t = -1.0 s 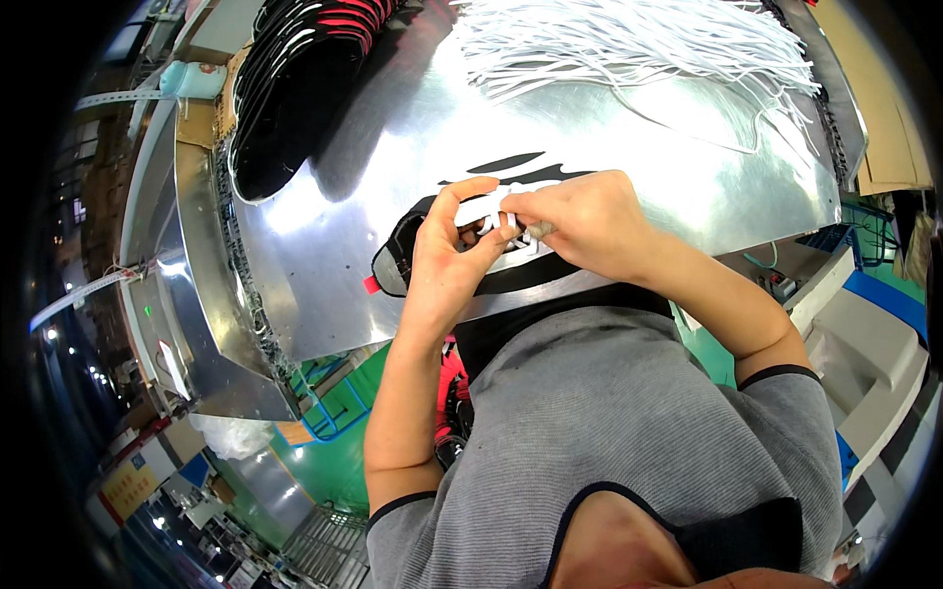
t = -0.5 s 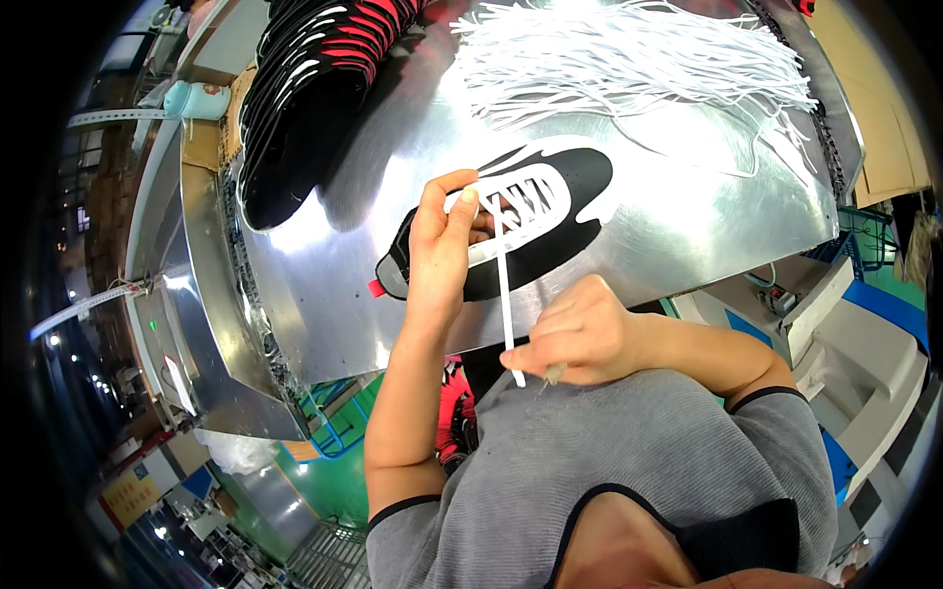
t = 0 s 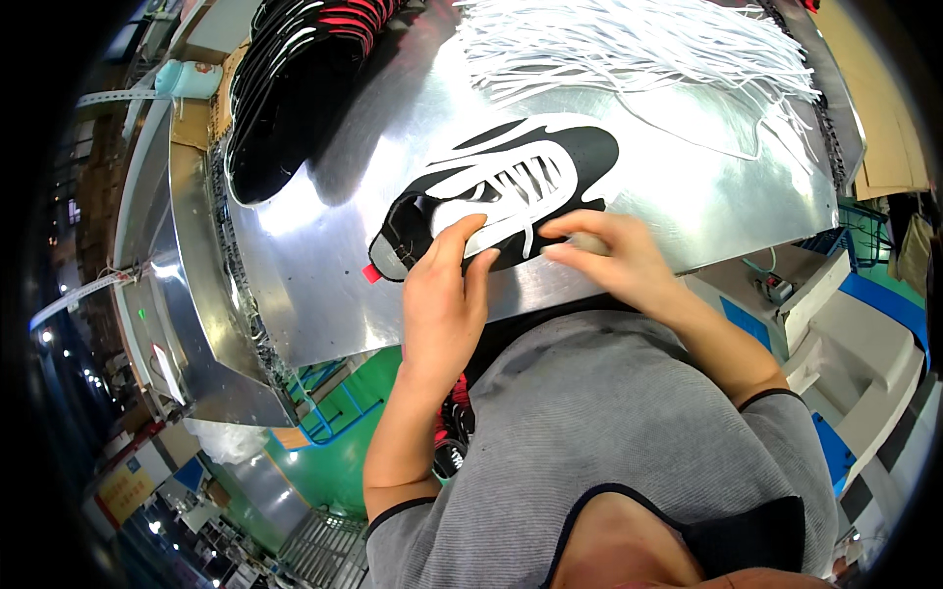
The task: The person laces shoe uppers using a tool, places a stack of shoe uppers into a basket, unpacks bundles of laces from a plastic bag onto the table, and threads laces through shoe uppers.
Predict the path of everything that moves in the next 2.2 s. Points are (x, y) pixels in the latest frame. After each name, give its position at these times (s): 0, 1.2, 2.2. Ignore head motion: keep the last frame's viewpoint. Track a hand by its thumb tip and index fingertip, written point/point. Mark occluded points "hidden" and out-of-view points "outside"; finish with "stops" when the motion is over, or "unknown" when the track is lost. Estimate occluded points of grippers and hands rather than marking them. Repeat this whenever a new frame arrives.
black and white shoe upper: (494, 199) (480, 185) hidden
white shoelace: (520, 191) (505, 177) hidden
left hand: (495, 255)/(482, 221) (516, 236)/(507, 212) (527, 223)/(509, 176)
right hand: (551, 251)/(549, 237) (530, 220)/(538, 220) (495, 147)/(503, 139)

